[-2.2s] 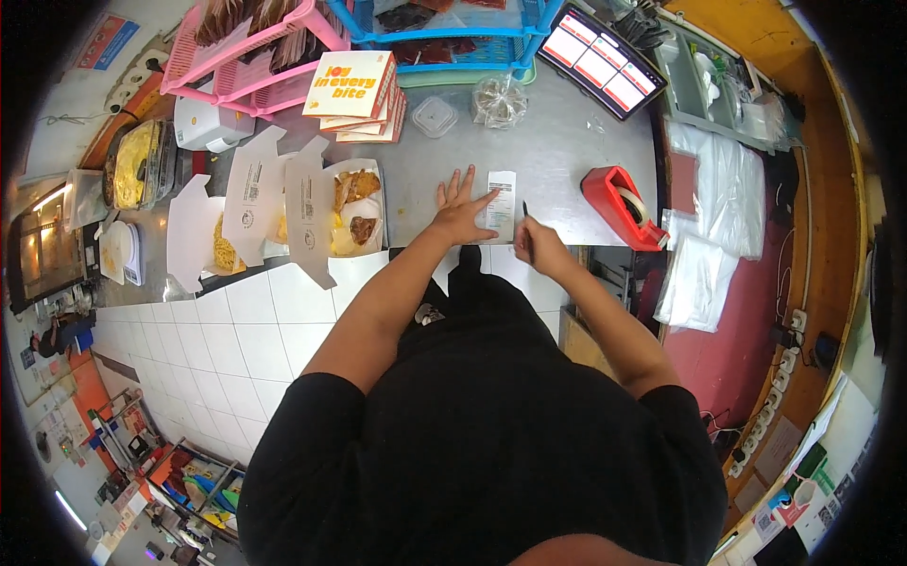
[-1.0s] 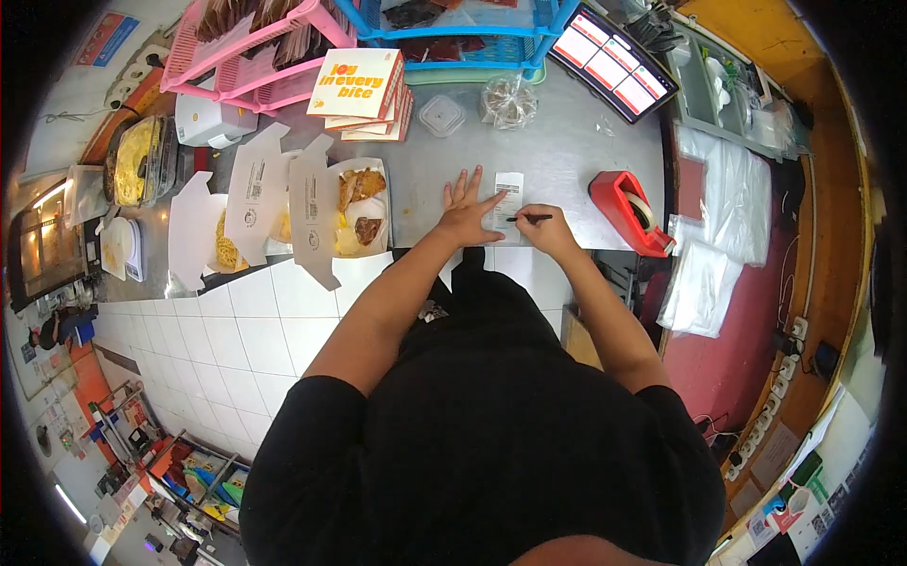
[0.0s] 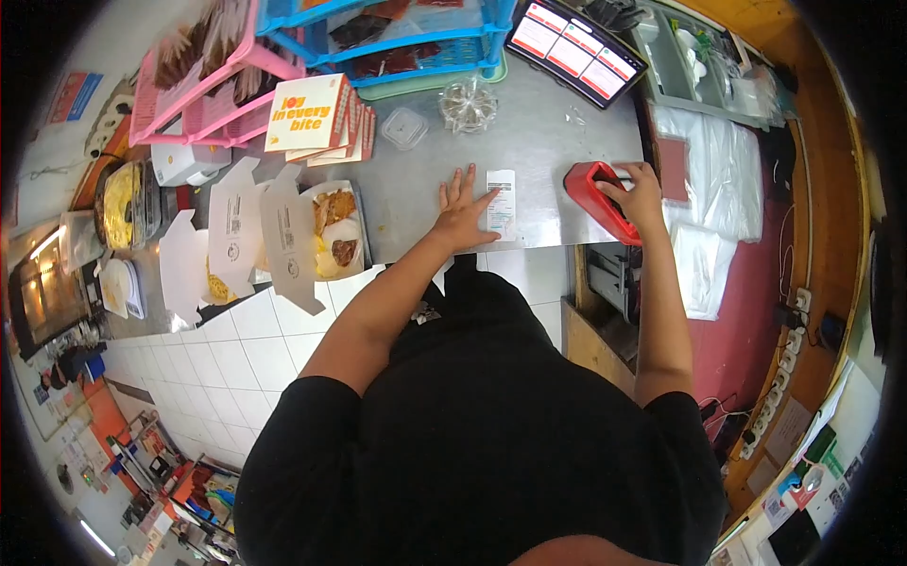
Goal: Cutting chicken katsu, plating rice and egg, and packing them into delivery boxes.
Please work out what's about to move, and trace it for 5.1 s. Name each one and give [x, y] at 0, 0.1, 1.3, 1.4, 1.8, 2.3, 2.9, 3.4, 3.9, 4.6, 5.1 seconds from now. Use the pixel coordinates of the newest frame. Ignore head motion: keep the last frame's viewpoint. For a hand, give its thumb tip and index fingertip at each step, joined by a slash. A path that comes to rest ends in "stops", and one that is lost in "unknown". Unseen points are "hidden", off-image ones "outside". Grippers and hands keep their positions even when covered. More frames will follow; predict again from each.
black pen: [618, 171] [597, 164] stops
orange katsu meal box: [335, 231] [335, 231] [336, 244] [350, 250] [423, 232] [443, 235] [442, 229] [440, 226] [455, 210] [483, 198] [475, 209]
left hand: [494, 240]/[498, 194] [508, 235]/[513, 190] [306, 289]/[301, 272] [306, 287]/[308, 270] [362, 223]/[371, 208] [394, 222]/[407, 205] [420, 268]/[416, 221] [431, 259]/[450, 240] [447, 244]/[458, 213] [489, 224]/[493, 187] [475, 244]/[485, 213]
right hand: [600, 188]/[615, 164] [591, 191]/[611, 151] [355, 222]/[357, 188] [379, 232]/[385, 196] [462, 191]/[462, 168] [495, 217]/[480, 196] [472, 266]/[461, 229] [581, 221]/[583, 202] [649, 249]/[652, 248] [527, 217]/[547, 205] [520, 219]/[520, 198]

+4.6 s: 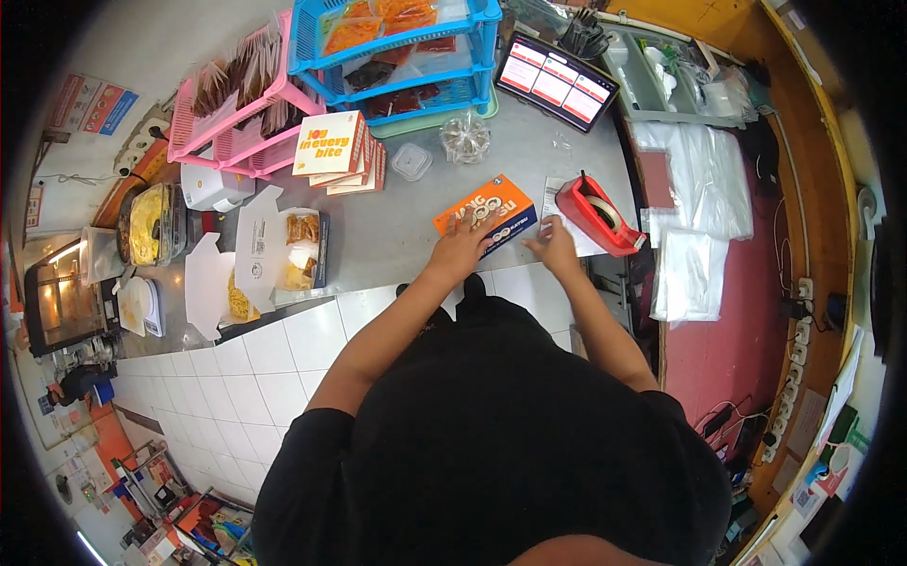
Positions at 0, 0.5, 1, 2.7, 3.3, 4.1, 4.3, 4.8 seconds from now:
white paper receipt: [553, 202] [515, 223] hidden [499, 233] [504, 233] [505, 210] [516, 213] [516, 213]
orange katsu meal box: [485, 218] [478, 228] hidden [478, 230] [482, 230] [485, 205] [500, 200] [500, 200]
orange katsu meal box: [300, 250] [300, 250] [300, 250] [300, 250] [300, 250] [300, 250] [300, 250] [323, 270]
left hand: [492, 243]/[493, 209] [481, 263]/[488, 234] unknown
right hand: [527, 237]/[544, 224] [520, 237]/[518, 218] [623, 225]/[628, 219] [484, 228]/[497, 225] [483, 230]/[501, 223] [479, 239]/[480, 185] [392, 239]/[395, 199] [332, 224]/[350, 199]

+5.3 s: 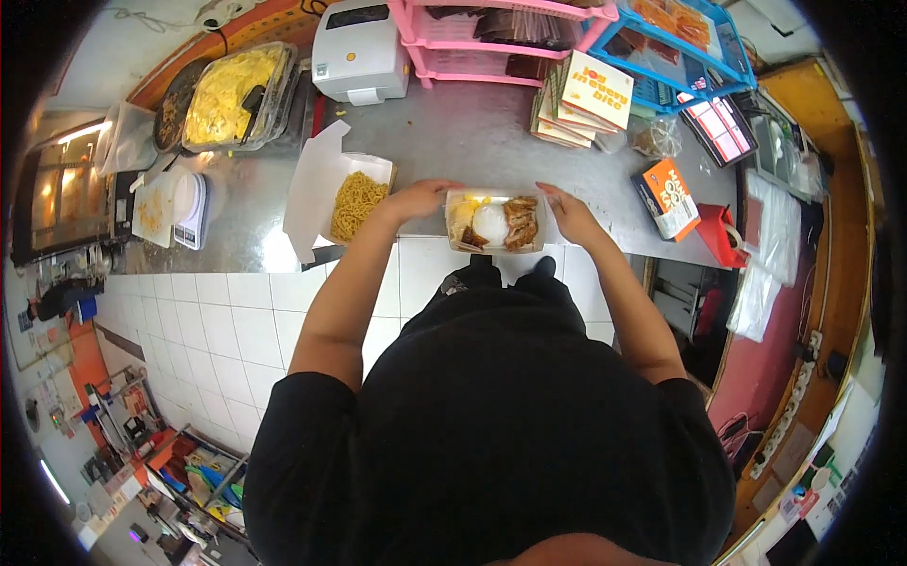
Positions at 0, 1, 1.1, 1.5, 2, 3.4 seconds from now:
orange katsu meal box: [495, 222] [498, 223] [497, 220] [542, 218] [585, 210] [601, 197]
left hand: [454, 194]/[467, 180] [476, 267]/[482, 216] [482, 259]/[491, 223] [522, 247]/[540, 227] [567, 241]/[582, 219] [584, 210]/[569, 183]
right hand: [548, 203]/[540, 184] [519, 254]/[512, 224] [516, 249]/[510, 223] [727, 240]/[729, 237] [732, 264]/[733, 267] [762, 284]/[762, 282]

